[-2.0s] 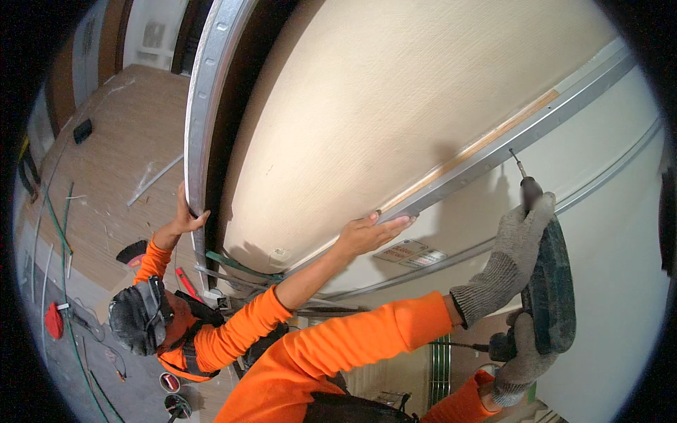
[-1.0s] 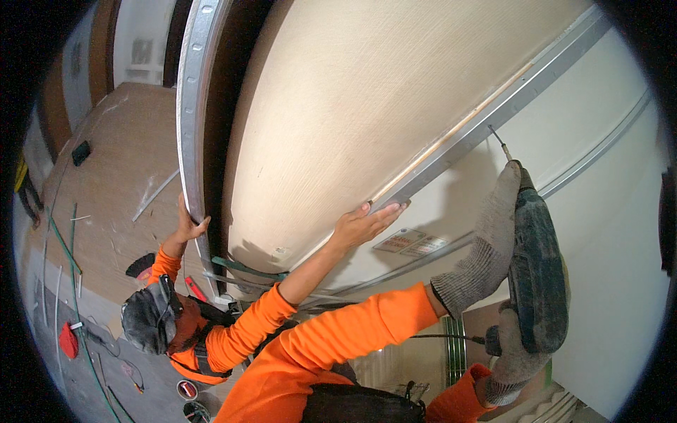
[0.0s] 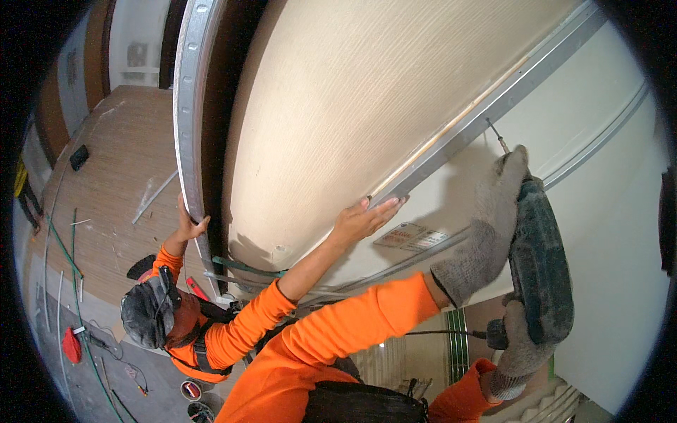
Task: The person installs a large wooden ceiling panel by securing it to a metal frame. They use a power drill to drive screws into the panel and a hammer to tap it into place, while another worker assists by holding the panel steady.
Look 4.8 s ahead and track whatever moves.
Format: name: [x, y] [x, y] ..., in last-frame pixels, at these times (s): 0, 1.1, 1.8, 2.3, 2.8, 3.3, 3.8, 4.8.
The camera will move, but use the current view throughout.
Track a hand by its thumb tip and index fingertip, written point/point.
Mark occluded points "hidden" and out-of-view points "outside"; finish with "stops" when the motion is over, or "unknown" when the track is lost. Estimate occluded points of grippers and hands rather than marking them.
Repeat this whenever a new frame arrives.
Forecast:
teal corded power drill: [541, 257] [569, 285] [572, 280] [575, 275] [569, 252] [552, 237] [535, 233] [462, 298]
left hand: [517, 145]/[525, 170] [569, 260]/[575, 239] [568, 257]/[578, 238] [566, 242]/[574, 222] [560, 220]/[566, 198] [540, 215]/[550, 194] [522, 216]/[527, 192] [455, 295]/[465, 266]
right hand: [515, 299]/[532, 285] [532, 295]/[568, 265] [539, 278]/[570, 251] [538, 273]/[566, 240] [533, 250]/[559, 217] [519, 238]/[544, 204] [502, 232]/[532, 198] [447, 300]/[455, 276]

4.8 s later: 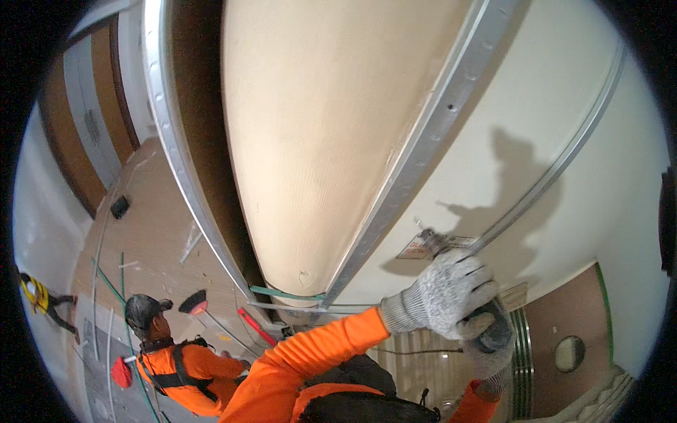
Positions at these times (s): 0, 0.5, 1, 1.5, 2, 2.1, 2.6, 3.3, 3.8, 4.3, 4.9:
teal corded power drill: [491, 326] [407, 328] [387, 334] [371, 347] [363, 347] [360, 348] [344, 349] [322, 365] [296, 372] [260, 397] [276, 410]
left hand: [478, 325]/[490, 286] [393, 313]/[392, 311] [374, 320]/[369, 323] [350, 335]/[347, 334] [319, 347]/[325, 351] [318, 348]/[326, 352] [308, 359]/[313, 358] [296, 360]/[312, 355] [267, 360]/[279, 355] [224, 389]/[234, 384] [241, 413]/[250, 405]
right hand: [472, 329]/[486, 296] [414, 345]/[415, 316] [401, 348]/[394, 324] [386, 360]/[385, 347] [376, 359]/[371, 346] [373, 359]/[366, 346] [355, 359]/[349, 348] [333, 373]/[313, 351] [323, 376]/[299, 353] [366, 327]/[359, 320] [380, 311]/[373, 307]

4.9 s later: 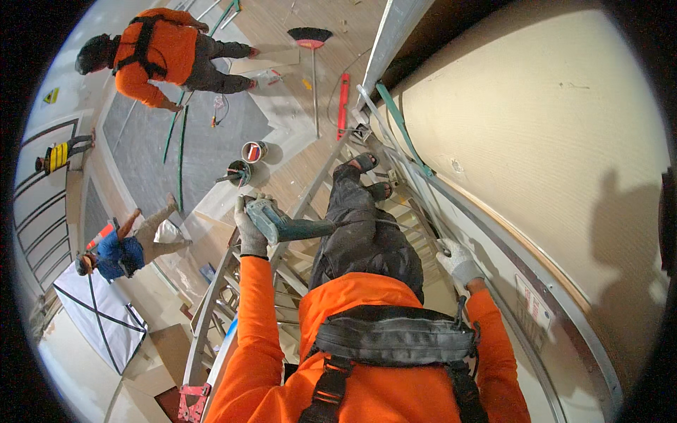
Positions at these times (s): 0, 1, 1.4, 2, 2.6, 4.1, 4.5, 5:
teal corded power drill: [271, 220] [319, 252] [349, 246] [361, 240] [347, 234] [336, 241] [339, 240] [334, 235]
left hand: [239, 196]/[254, 196] [280, 234]/[296, 233] [308, 227]/[330, 224] [318, 216]/[340, 219] [310, 210]/[337, 205] [309, 205]/[328, 213] [324, 196]/[338, 210] [322, 195]/[335, 209]
right hand: [438, 255]/[441, 241] [460, 240]/[458, 227] [462, 235]/[458, 220] [463, 232]/[457, 218] [452, 242]/[449, 225] [441, 233]/[442, 220] [413, 235]/[416, 222] [376, 235]/[379, 223]

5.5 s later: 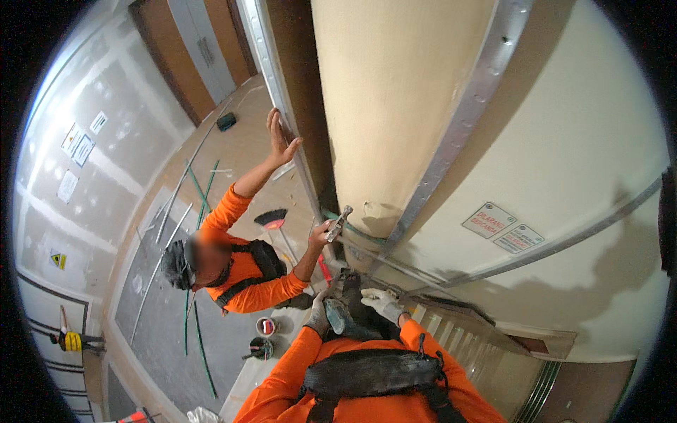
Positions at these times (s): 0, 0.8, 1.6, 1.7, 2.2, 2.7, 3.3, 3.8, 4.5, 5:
teal corded power drill: [337, 315] [360, 314] [360, 307] [357, 312] [387, 293] [494, 244] [565, 197] [581, 191] [615, 186] [615, 189]
left hand: [327, 288]/[338, 292] [357, 274]/[365, 280] [360, 271]/[366, 280] [358, 273]/[364, 281] [407, 226]/[414, 243] [515, 129]/[521, 169] [527, 65]/[573, 106] [519, 32]/[579, 90] [543, 33]/[592, 86] [541, 32]/[589, 81]
right hand: [364, 300]/[363, 292] [421, 242]/[432, 221] [458, 64]/[535, 70] [460, 63]/[538, 68] [411, 315]/[434, 270] [440, 295]/[514, 247] [500, 261]/[583, 227] [516, 255]/[604, 211] [553, 250]/[608, 234] [554, 238]/[627, 221]

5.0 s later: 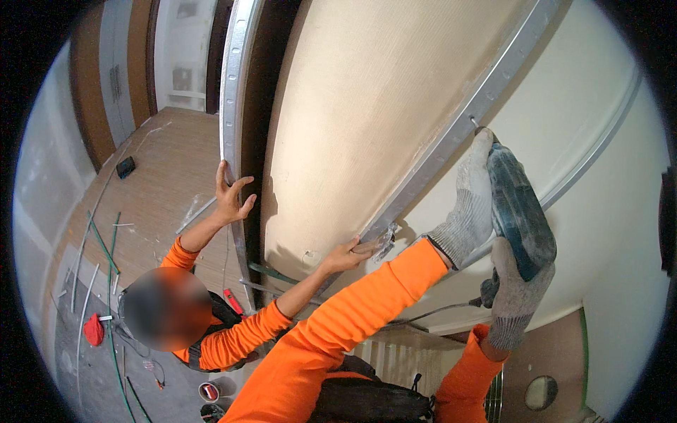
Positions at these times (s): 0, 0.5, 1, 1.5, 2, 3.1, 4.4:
teal corded power drill: [519, 209] [520, 210] [499, 149] [540, 231] [530, 315] [432, 333] [425, 334]
left hand: [483, 131]/[505, 155] [486, 131]/[502, 154] [453, 71]/[477, 95] [513, 110]/[531, 149] [554, 213]/[556, 239] [413, 269]/[424, 286] [404, 275]/[415, 292]
right hand: [492, 241]/[528, 220] [493, 245]/[525, 227] [473, 193]/[518, 175] [488, 313]/[530, 284] [468, 375]/[502, 344] [431, 375]/[436, 340] [427, 374]/[434, 332]

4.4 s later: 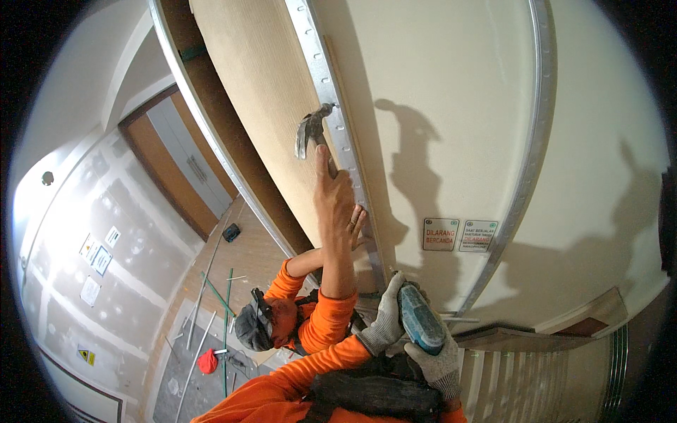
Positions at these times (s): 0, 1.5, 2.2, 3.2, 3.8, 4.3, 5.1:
teal corded power drill: [420, 317] [417, 316] [416, 315] [417, 317] [423, 315] [444, 325] [436, 335]
left hand: [399, 274]/[417, 286] [397, 274]/[412, 284] [396, 272]/[411, 284] [397, 275]/[412, 284] [407, 274]/[414, 278] [360, 167]/[326, 153] [356, 140]/[323, 129]
right hand: [409, 346]/[431, 317] [406, 343]/[429, 313] [407, 343]/[428, 312] [406, 344]/[427, 313] [411, 346]/[428, 322] [429, 346]/[444, 335] [425, 351]/[437, 342]

